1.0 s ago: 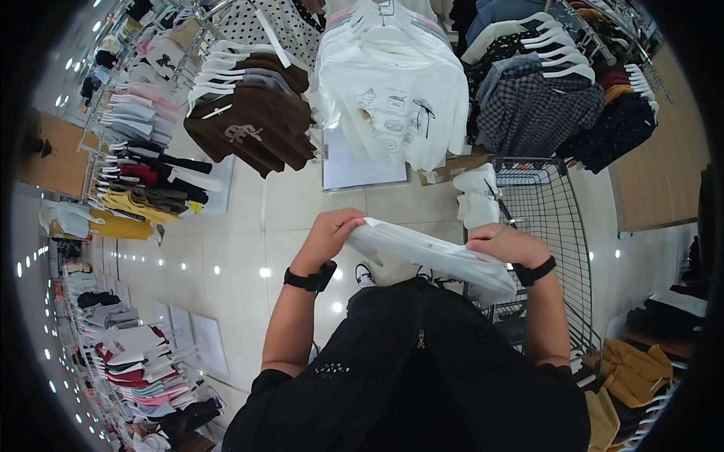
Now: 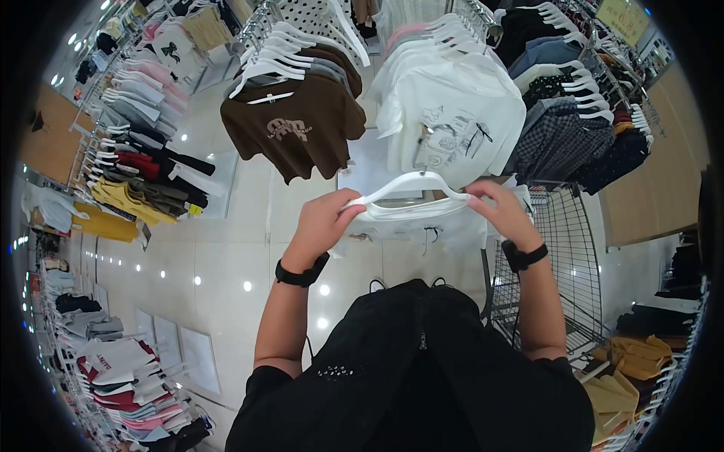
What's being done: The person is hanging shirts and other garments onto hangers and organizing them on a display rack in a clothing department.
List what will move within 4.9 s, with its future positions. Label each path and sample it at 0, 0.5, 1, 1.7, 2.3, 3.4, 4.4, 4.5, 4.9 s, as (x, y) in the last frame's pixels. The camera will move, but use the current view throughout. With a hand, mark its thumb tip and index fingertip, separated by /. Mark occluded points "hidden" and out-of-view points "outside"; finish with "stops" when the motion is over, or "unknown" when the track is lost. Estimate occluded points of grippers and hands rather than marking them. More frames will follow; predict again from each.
white printed T-shirt on a white hanger: (409, 219) (412, 242) (458, 183) (487, 154) (450, 166) (438, 218) (474, 99) (473, 101) (469, 103)
left hand: (365, 207)/(362, 199) (379, 224)/(378, 217) (417, 154)/(416, 143) (459, 148)/(452, 149) (440, 156)/(435, 152) (404, 205)/(402, 203) (454, 76)/(449, 73) (454, 81)/(448, 79) (451, 75)/(447, 72)
right hand: (471, 200)/(469, 190) (451, 233)/(453, 230) (505, 147)/(507, 143) (522, 89)/(499, 87) (467, 93)/(465, 85) (481, 137)/(472, 121) (510, 67)/(504, 60) (514, 74)/(508, 68) (502, 79)/(499, 71)

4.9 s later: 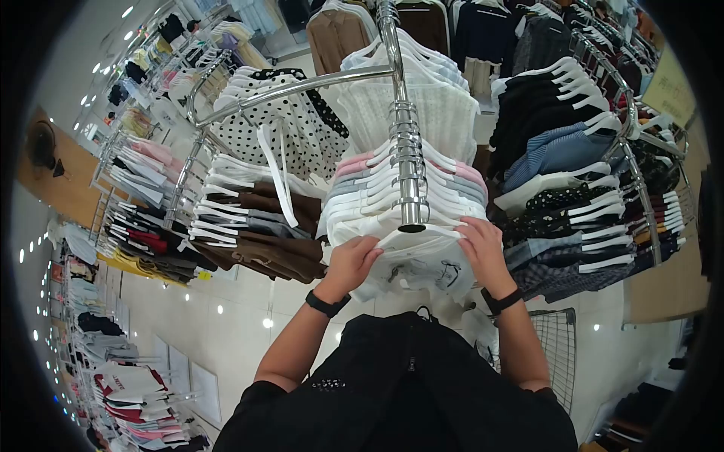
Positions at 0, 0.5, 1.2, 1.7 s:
left hand: (381, 248)/(377, 243) (341, 304)/(344, 298) (318, 377)/(321, 377) (348, 397)/(351, 397)
right hand: (461, 240)/(459, 228) (475, 291)/(487, 278) (423, 416)/(433, 405) (483, 393)/(493, 381)

